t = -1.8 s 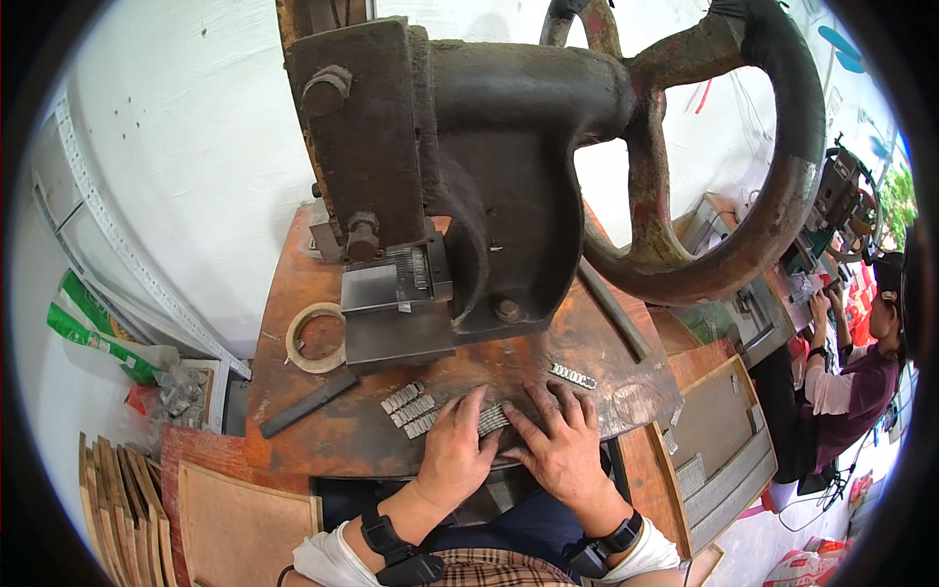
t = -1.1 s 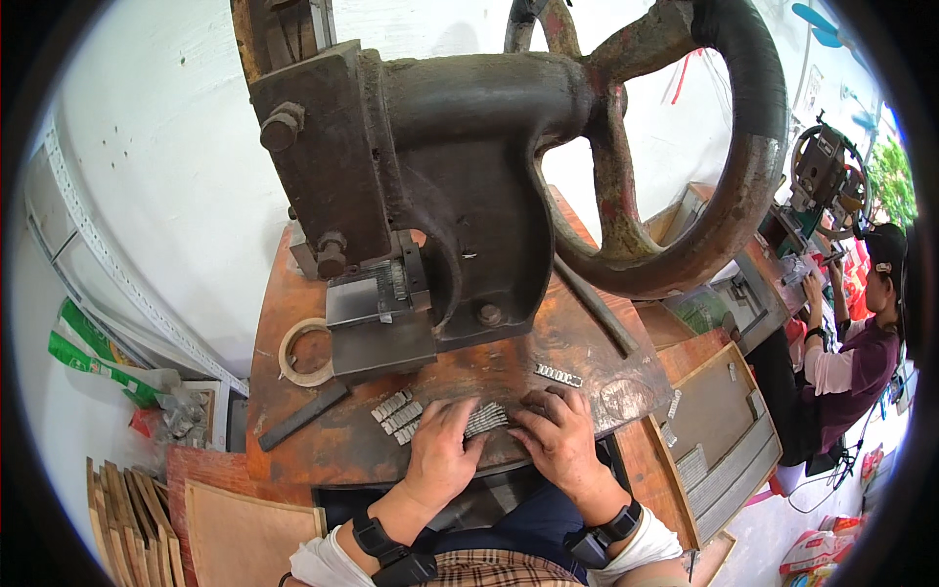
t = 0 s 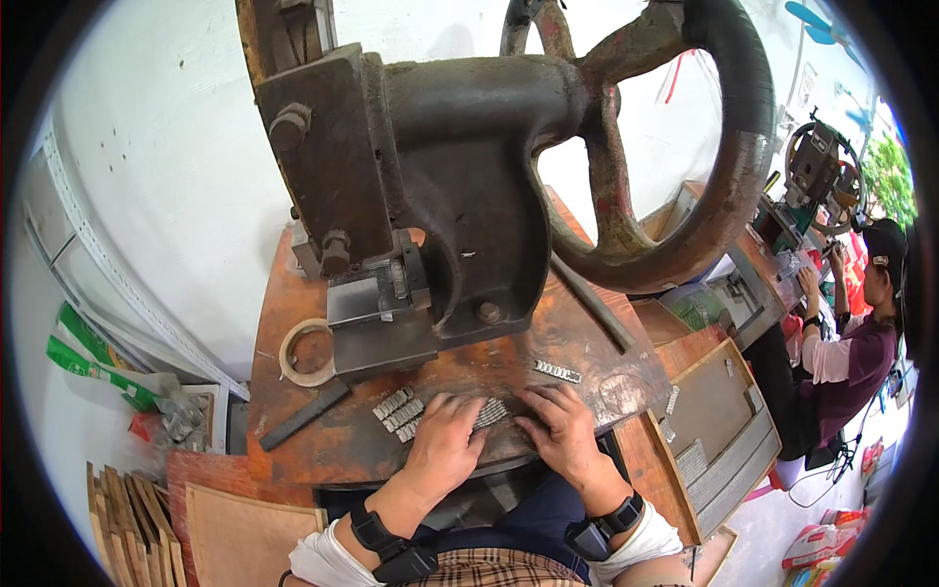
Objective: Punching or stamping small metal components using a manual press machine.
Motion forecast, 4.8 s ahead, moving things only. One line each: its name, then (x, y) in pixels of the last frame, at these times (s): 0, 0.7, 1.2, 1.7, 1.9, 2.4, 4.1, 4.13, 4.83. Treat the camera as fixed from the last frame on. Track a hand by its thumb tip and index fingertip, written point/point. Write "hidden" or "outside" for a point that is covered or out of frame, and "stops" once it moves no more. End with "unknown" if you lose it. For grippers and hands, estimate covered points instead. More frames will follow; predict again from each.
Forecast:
bunch of metal watch band pieces: (489, 414) (495, 408) (507, 415) (518, 414) (517, 416) (523, 411) (502, 413) stops
left hand: (483, 430)/(484, 400) (497, 421)/(498, 391) (499, 433)/(493, 398) (508, 434)/(499, 397) (507, 433)/(498, 395) (505, 431)/(506, 404) (495, 430)/(492, 402) stops
right hand: (518, 422)/(520, 393) (515, 427)/(524, 368) (518, 432)/(511, 384) (519, 434)/(517, 398) (518, 435)/(518, 399) (522, 435)/(527, 396) (520, 435)/(520, 402) (521, 433)/(521, 403) (516, 429)/(510, 400)

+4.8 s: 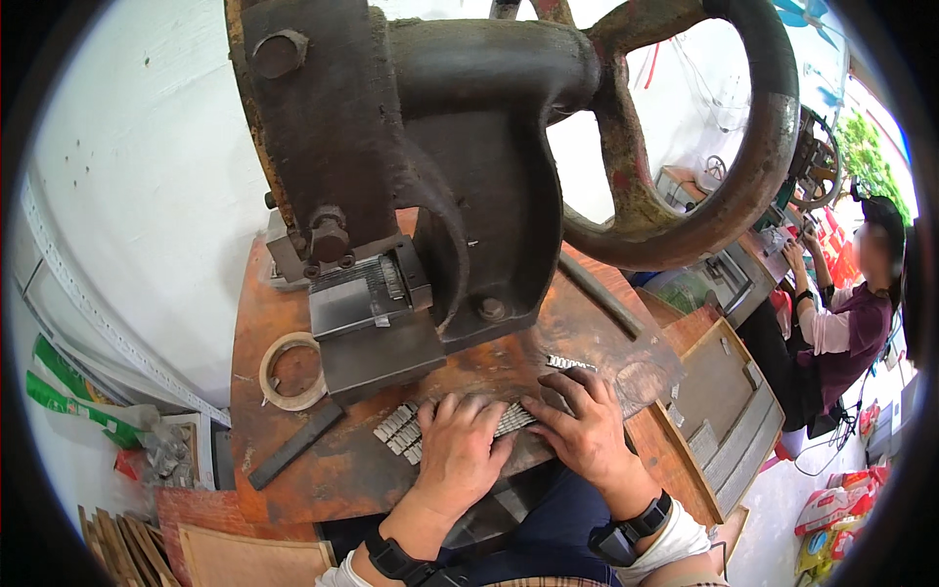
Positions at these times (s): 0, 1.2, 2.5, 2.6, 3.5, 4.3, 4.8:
right hand: (534, 432)/(527, 402) (557, 435)/(541, 417) (545, 426)/(545, 381) (548, 425)/(545, 384) (543, 435)/(531, 401) (549, 435)/(540, 406) (540, 449)/(532, 415)

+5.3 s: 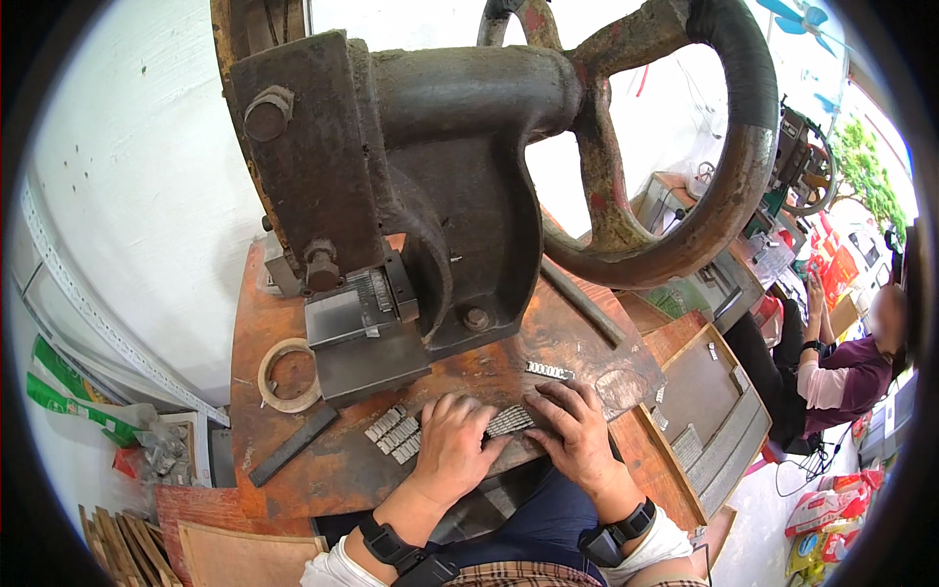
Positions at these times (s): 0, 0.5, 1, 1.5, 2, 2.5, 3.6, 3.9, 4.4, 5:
bunch of metal watch band pieces: (508, 421) (509, 419) (529, 418) (530, 413) (521, 415) (513, 422) (482, 425) (478, 425) (503, 422) (505, 422)
left hand: (504, 439)/(495, 413) (508, 437)/(498, 412) (520, 439)/(510, 412) (524, 434)/(512, 409) (515, 439)/(499, 415) (510, 439)/(500, 413) (480, 443)/(471, 415) (476, 445)/(467, 416) (499, 444)/(486, 415) (443, 454)/(417, 423)
right hand: (530, 433)/(529, 402) (536, 432)/(528, 407) (541, 435)/(532, 414) (546, 426)/(539, 401) (537, 427)/(530, 397) (541, 433)/(526, 410) (507, 437)/(502, 399) (498, 435)/(487, 396) (523, 436)/(516, 394) (519, 436)/(504, 405)

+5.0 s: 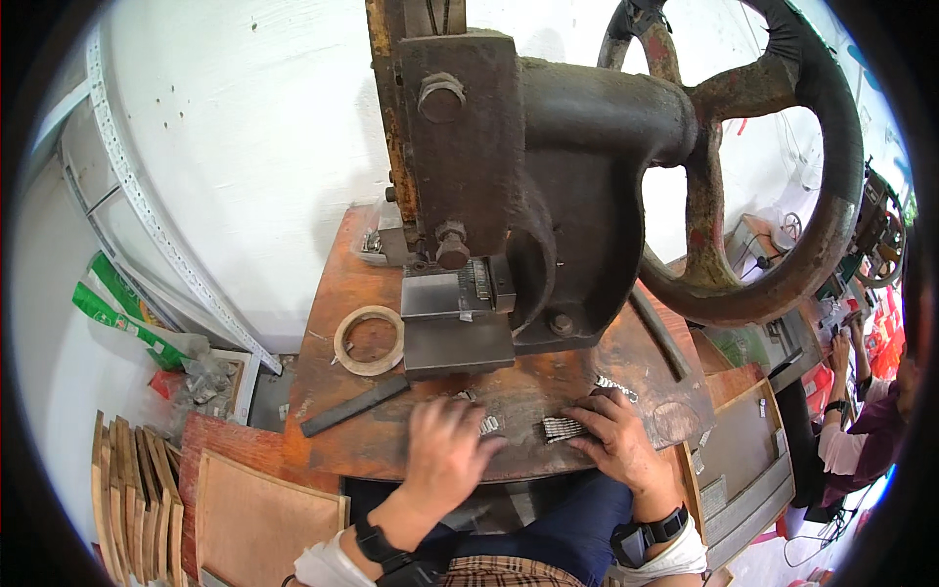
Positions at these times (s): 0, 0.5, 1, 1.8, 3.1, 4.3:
bunch of metal watch band pieces: (563, 427) (559, 425) (571, 411) (569, 413) (579, 414) (561, 416)
left hand: (498, 444)/(483, 409) (463, 430)/(455, 394) (477, 437)/(463, 400) (500, 359)/(469, 286) (557, 438)/(568, 397) (557, 430)/(561, 402)
right hand: (572, 444)/(567, 411) (558, 442)/(552, 409) (560, 433)/(570, 387) (557, 438)/(569, 391) (575, 431)/(582, 394) (570, 448)/(584, 407)

